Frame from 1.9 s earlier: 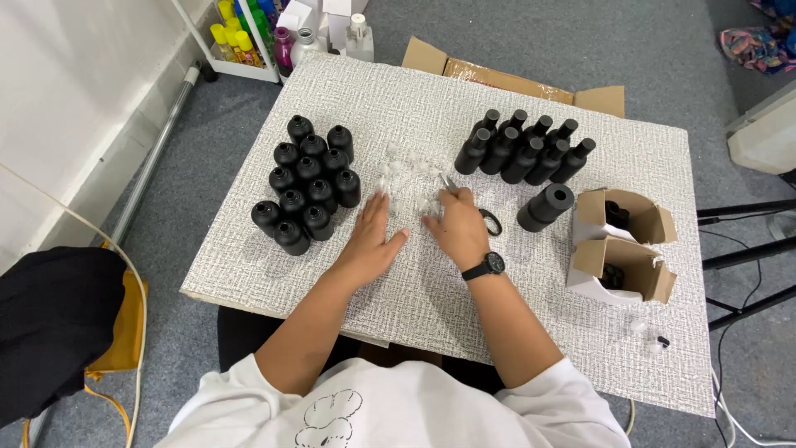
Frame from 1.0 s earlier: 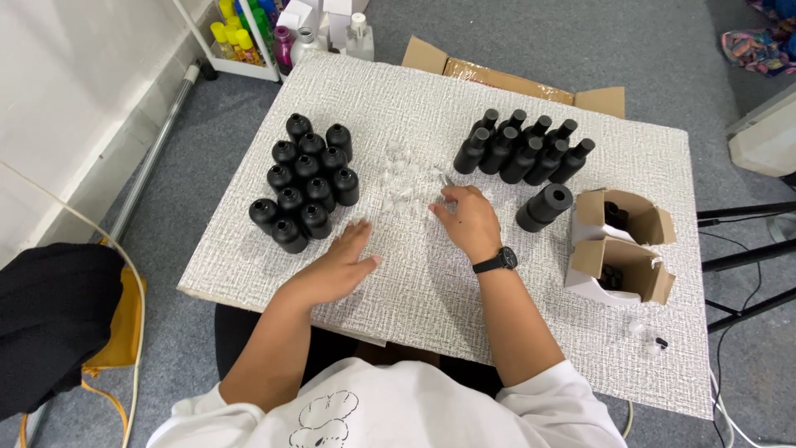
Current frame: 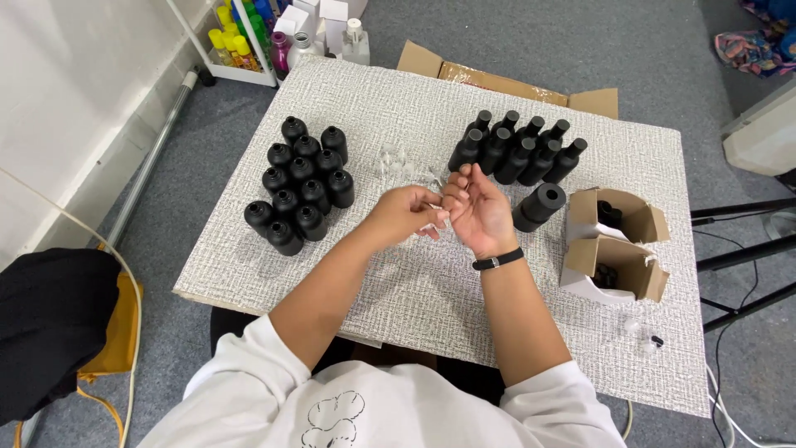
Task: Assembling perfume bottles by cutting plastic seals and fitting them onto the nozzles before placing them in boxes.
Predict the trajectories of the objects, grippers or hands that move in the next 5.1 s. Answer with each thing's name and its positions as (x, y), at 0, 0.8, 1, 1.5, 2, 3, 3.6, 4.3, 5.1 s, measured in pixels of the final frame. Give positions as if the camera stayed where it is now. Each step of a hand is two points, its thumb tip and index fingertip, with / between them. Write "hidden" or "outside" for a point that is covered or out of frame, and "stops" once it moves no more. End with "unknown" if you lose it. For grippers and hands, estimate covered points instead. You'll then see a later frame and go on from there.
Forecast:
black-handled scissors: (446, 192) (451, 197) (445, 201) (439, 192) (437, 171) (440, 179) (436, 182) (426, 183) (429, 188)
clear plastic spray nozzle: (440, 214) (408, 185) (400, 182) (396, 190) (395, 195) (421, 181) (428, 189) (425, 192) (422, 173)
left hand: (443, 216)/(444, 203) (415, 160)/(421, 169) (403, 157)/(410, 161) (403, 164)/(413, 160) (410, 169)/(416, 167) (425, 174)/(428, 174) (435, 186)/(441, 180) (434, 183)/(436, 183) (436, 179)/(438, 161)
right hand: (474, 166)/(462, 169) (464, 228)/(482, 224) (465, 231)/(479, 229) (463, 215)/(471, 217) (430, 185)/(442, 177) (434, 216)/(423, 214) (436, 215)/(423, 214) (437, 214)/(419, 215) (433, 219)/(431, 222)

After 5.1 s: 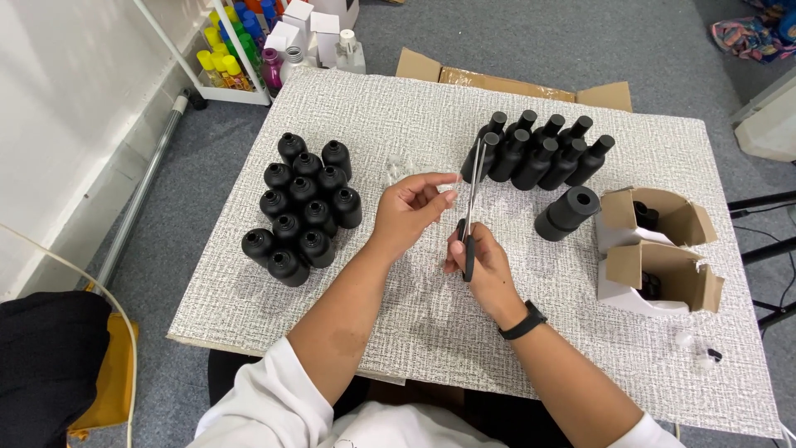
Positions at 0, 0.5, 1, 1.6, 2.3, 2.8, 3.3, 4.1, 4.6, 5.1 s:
clear plastic spray nozzle: (438, 190) (424, 202) (418, 208) (416, 210) (417, 211) (420, 211) (432, 209) (438, 211) stops
left hand: (455, 195)/(456, 175) (450, 195)/(453, 175) (449, 194)/(448, 174) (452, 199)/(452, 184) (454, 200)/(455, 183) (454, 198)/(456, 183) (456, 201)/(459, 187) (459, 204)/(465, 190) stops
right hand: (453, 241)/(450, 243) (443, 244)/(450, 252) (438, 249)/(461, 249) (439, 251)/(464, 250) (443, 249)/(465, 251) (441, 248)/(459, 260) (442, 243)/(448, 268) (445, 238)/(441, 274) stops

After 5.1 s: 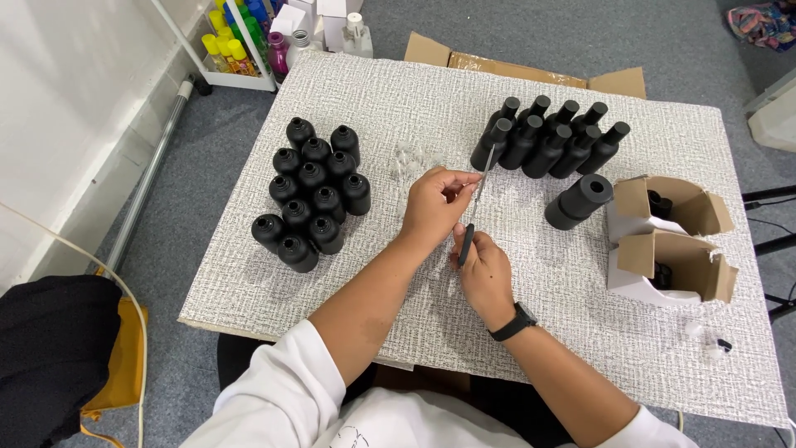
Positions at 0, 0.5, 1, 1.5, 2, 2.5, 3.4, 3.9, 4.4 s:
black-handled scissors: (474, 212) (474, 211) (532, 190) (487, 201) (472, 205) stops
clear plastic spray nozzle: (451, 195) (452, 195) (431, 178) (421, 191) (441, 176) (470, 202) (478, 216) stops
black perfume bottle: (346, 142) (346, 142) (346, 142) (346, 142) (346, 142) (346, 142) (346, 142) (347, 143) (356, 112)
left hand: (473, 187)/(478, 176) (474, 188)/(479, 176) (436, 154)/(443, 140) (421, 147)/(422, 141) (439, 156)/(432, 161) (470, 182)/(459, 183) (336, 143)/(335, 119) (359, 151)/(323, 128) (366, 127)/(339, 107)
right hand: (458, 223)/(451, 258) (458, 225)/(452, 260) (508, 204)/(495, 206) (499, 220)/(513, 220) (496, 218)/(500, 218) (466, 224)/(469, 216) (475, 218)/(476, 216) stops

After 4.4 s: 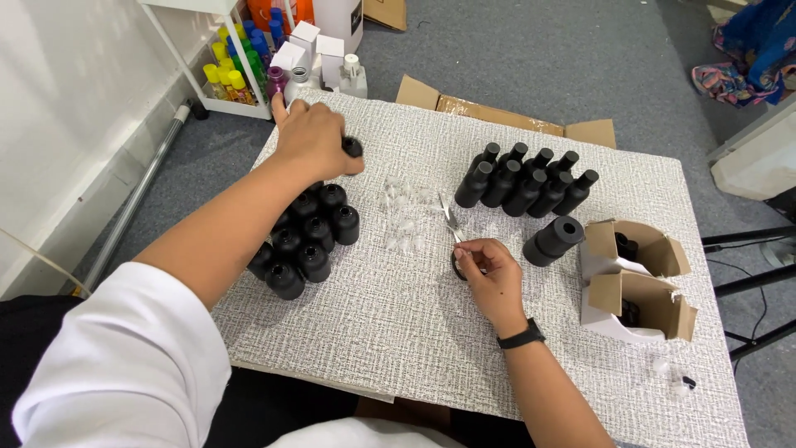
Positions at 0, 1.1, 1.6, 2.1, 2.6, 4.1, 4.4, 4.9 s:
clear plastic spray nozzle: (460, 249) hidden hidden hidden hidden (514, 224) (512, 225) (468, 241)
black perfume bottle: (351, 148) (420, 236) (437, 255) (415, 237) (406, 228) (426, 231) (430, 235) (432, 244)
left hand: (360, 163)/(336, 143) (426, 221)/(428, 225) (451, 241)/(447, 250) (410, 221)/(423, 230) (401, 212)/(410, 216) (448, 251)/(438, 214) (451, 255)/(444, 221) (455, 259)/(447, 235)
right hand: (460, 252)/(459, 248) (448, 252)/(468, 230) (461, 349)/(479, 289) (466, 359)/(492, 298) (427, 281)/(442, 266) (519, 224)/(521, 212) (511, 227)/(516, 215) (469, 247)/(471, 236)

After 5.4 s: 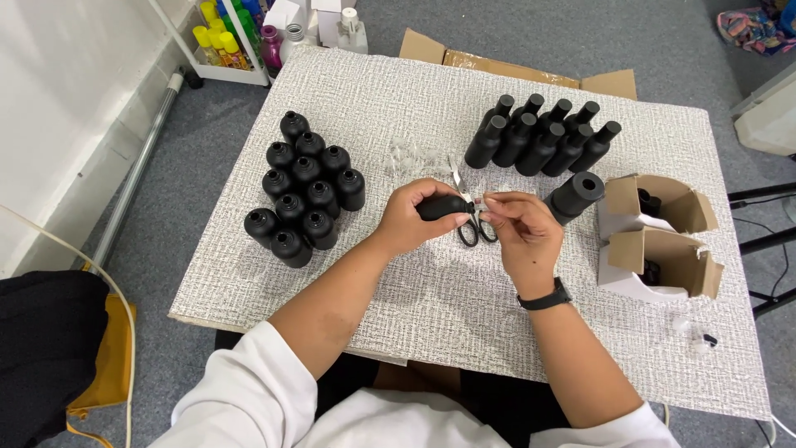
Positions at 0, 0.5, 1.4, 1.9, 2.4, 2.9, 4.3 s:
clear plastic spray nozzle: (481, 205) (481, 208) (466, 225) stops
black perfume bottle: (443, 208) (444, 210) (437, 234) stops
left hand: (467, 218)/(460, 200) (466, 220)/(460, 203) (453, 211)/(451, 228) (457, 218)/(453, 224) (454, 211)/(453, 221) (451, 214)/(445, 226) (452, 217)/(446, 226)
right hand: (481, 209)/(488, 202) (483, 209)/(488, 204) (460, 227)/(467, 222) (461, 221)/(468, 219) (469, 229)/(473, 195) (462, 225)/(461, 217) (463, 223)/(465, 220)

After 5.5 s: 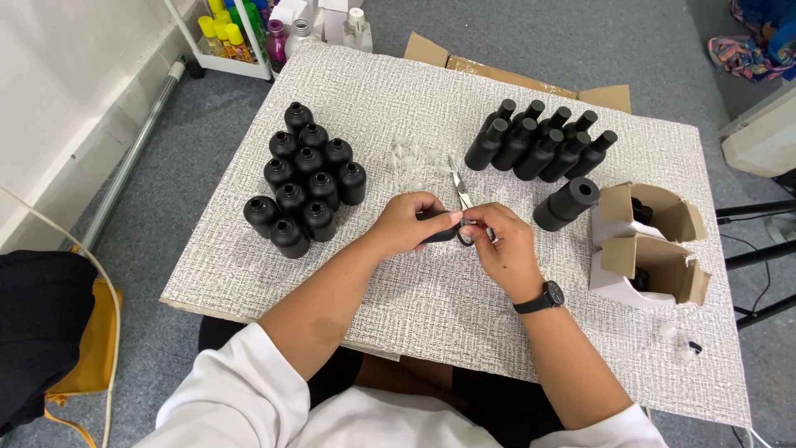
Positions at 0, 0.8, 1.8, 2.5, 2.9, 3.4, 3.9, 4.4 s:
clear plastic spray nozzle: (464, 221) (463, 218) (465, 221) (469, 217) (452, 188) (451, 191) (451, 201) (451, 201)
black perfume bottle: (438, 227) (436, 227) (441, 225) (441, 227) (446, 197) (444, 202) (443, 214) (443, 214)
small open white cardboard box: (647, 271) (647, 271) (647, 271) (647, 271) (647, 271) (647, 271) (642, 282) (637, 294)
left hand: (454, 218)/(446, 223) (453, 201)/(446, 219) (455, 213)/(447, 217) (456, 209)/(452, 220) (462, 222)/(458, 178) (452, 220)/(450, 183) (448, 213)/(449, 180) (451, 220)/(454, 205)
right hand: (461, 222)/(462, 217) (464, 222)/(463, 209) (466, 218)/(459, 230) (468, 215)/(465, 214) (524, 194)/(509, 178) (580, 208)/(592, 183) (604, 302)/(639, 272) (634, 316)/(629, 309)

